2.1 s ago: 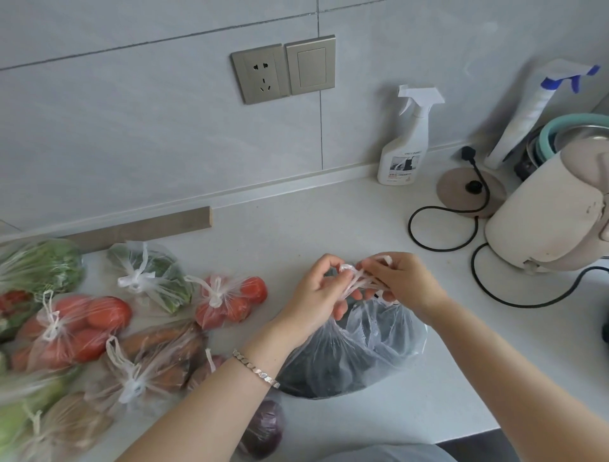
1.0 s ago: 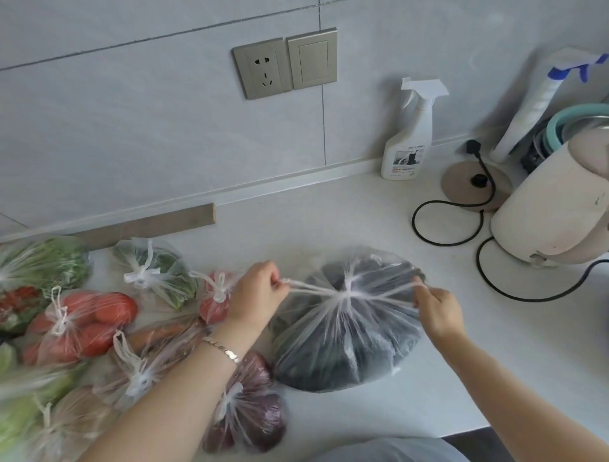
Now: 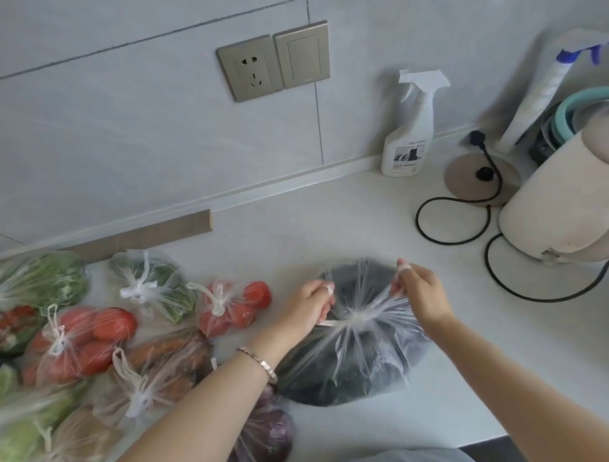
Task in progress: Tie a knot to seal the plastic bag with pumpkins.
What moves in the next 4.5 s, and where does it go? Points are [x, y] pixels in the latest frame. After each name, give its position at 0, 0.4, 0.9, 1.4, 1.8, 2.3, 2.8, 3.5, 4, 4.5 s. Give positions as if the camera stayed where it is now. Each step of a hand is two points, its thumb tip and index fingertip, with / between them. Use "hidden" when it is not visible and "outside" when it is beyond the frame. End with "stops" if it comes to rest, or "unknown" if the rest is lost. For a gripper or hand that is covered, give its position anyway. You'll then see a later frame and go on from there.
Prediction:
left hand: [327, 285]/[330, 302] [335, 264]/[368, 289] [318, 271]/[331, 276] [355, 283]/[350, 268] [351, 306]/[349, 314] [349, 307]/[347, 309] [351, 314]/[346, 324] [350, 309]/[348, 313] [346, 314]/[354, 322] [341, 310]/[346, 319]
right hand: [398, 264]/[401, 291] [371, 260]/[366, 262] [346, 295]/[344, 312] [343, 302]/[355, 321] [350, 297]/[352, 319] [343, 317]/[348, 295] [350, 324]/[345, 320] [356, 322]/[360, 316] [349, 318]/[353, 316] [360, 332]/[363, 337]

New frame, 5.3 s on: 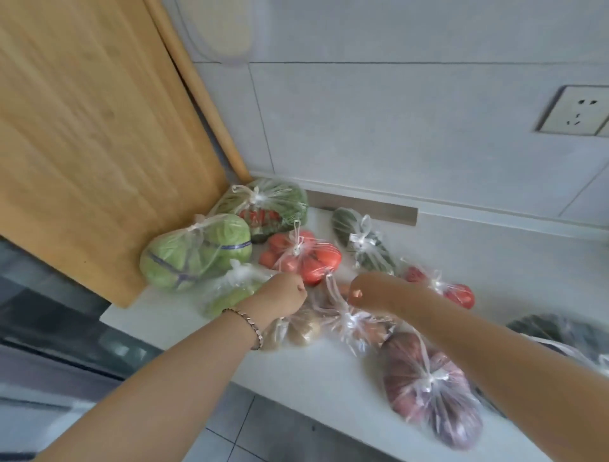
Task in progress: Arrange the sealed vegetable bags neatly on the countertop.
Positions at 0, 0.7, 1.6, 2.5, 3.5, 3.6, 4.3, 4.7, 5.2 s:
bag of greens and red chilies: [264, 208] [264, 208] [260, 204] [220, 197] [214, 206] stops
larger bag of tomatoes: [300, 255] [291, 257] [296, 262] [268, 214] stops
bag of cabbages: [195, 251] [209, 257] [200, 240] [200, 240] [178, 259] [172, 269] [161, 280] [157, 276] [168, 271]
bag of long pale green vegetables: [233, 291] [233, 291] [233, 291] [233, 291] [228, 288] [229, 291] [195, 278] [187, 270] [199, 281]
bag of potatoes: [290, 329] [290, 329] [290, 329] [290, 329] [290, 329] [290, 329] [290, 329] [290, 329] [273, 325]
left hand: [302, 289]/[299, 304] [215, 221]/[216, 232] [249, 185]/[249, 182] [213, 191]/[211, 191] [179, 235]/[168, 242] [168, 237]/[155, 243] [138, 231]/[144, 237] [180, 240]/[182, 220] [209, 287]/[225, 270]
right hand: [349, 290]/[353, 297] [278, 234]/[282, 238] [296, 234]/[300, 221] [274, 197]/[274, 193] [239, 278]/[241, 290] [238, 267]/[252, 288] [199, 267]/[229, 256] [231, 280]/[256, 269] [267, 327]/[277, 315]

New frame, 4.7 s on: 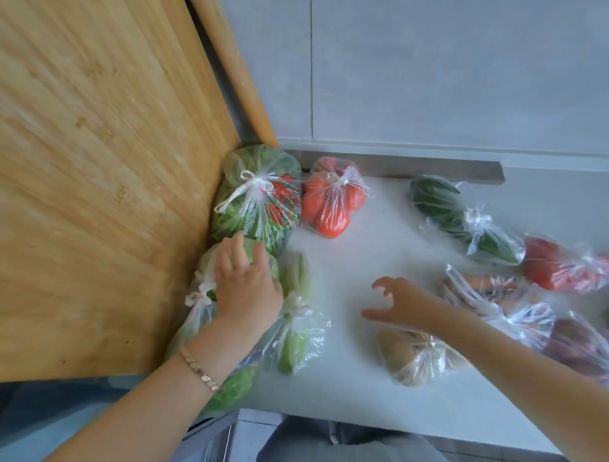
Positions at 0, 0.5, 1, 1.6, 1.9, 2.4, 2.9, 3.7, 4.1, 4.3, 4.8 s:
bag of cabbages: [224, 319] [224, 289] stops
bag of long pale green vegetables: [298, 314] [296, 316] [294, 317] [296, 320] [298, 324] [313, 265] stops
bag of potatoes: [419, 354] [410, 349] [334, 270] [338, 269] [338, 269] [338, 262] [339, 260] [379, 251] stops
bag of carrots: [500, 310] [500, 310] [500, 310] [485, 308] [410, 348] [369, 358] [321, 372] [308, 356] [303, 349] stops
bag of cucumbers: [466, 220] [466, 220] [466, 220] [466, 220] [466, 220] [466, 220] [466, 220] [476, 216] [465, 214] [423, 207] [386, 212]
small bag of tomatoes: [563, 267] [563, 267] [563, 267] [563, 267] [563, 267] [563, 267] [563, 267] [558, 267] [570, 261] [516, 232] [431, 200]
left hand: [271, 273]/[258, 239] [310, 319]/[313, 287] [303, 316]/[309, 284] [304, 316]/[310, 286] [319, 303]/[314, 280] [343, 299]/[363, 271] [346, 296]/[359, 269] [468, 217]/[492, 194] [474, 190]/[470, 180] [422, 172]/[420, 175] [388, 186]/[374, 181]
right hand: [359, 312]/[370, 284] [416, 358]/[418, 337] [341, 256]/[337, 264] [485, 323]/[483, 304] [394, 339]/[409, 344] [356, 318]/[390, 296] [338, 319]/[350, 318] [568, 272]/[557, 238] [571, 240]/[573, 235] [524, 210]/[533, 208] [437, 169]/[440, 174]

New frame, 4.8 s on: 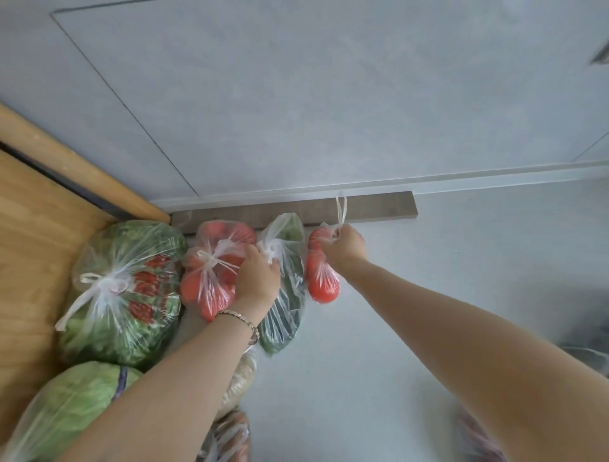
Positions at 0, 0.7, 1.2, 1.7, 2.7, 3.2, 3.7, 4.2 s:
large bag of dark green pumpkins: [588, 351] [588, 351] [588, 351] [588, 351] [588, 351] outside [539, 408] [366, 420]
bag of potatoes: [238, 379] [238, 379] [238, 379] [238, 379] [238, 379] [238, 379] [238, 379] [207, 390]
small bag of tomatoes: [327, 262] [343, 269] [343, 269] [343, 269] [337, 260] stops
bag of red onions: [476, 438] outside outside outside [396, 263] stops
left hand: [272, 257]/[259, 250] [324, 343]/[313, 299] [305, 344]/[298, 307] [307, 342]/[296, 306] [363, 320]/[357, 295] [412, 336]/[402, 325] [342, 344]/[341, 320] [251, 372]/[257, 333]
right hand: [325, 228]/[330, 232] outside/[522, 423] [491, 408]/[514, 434] outside/[516, 455] [554, 299]/[559, 278] outside outside [388, 448]/outside

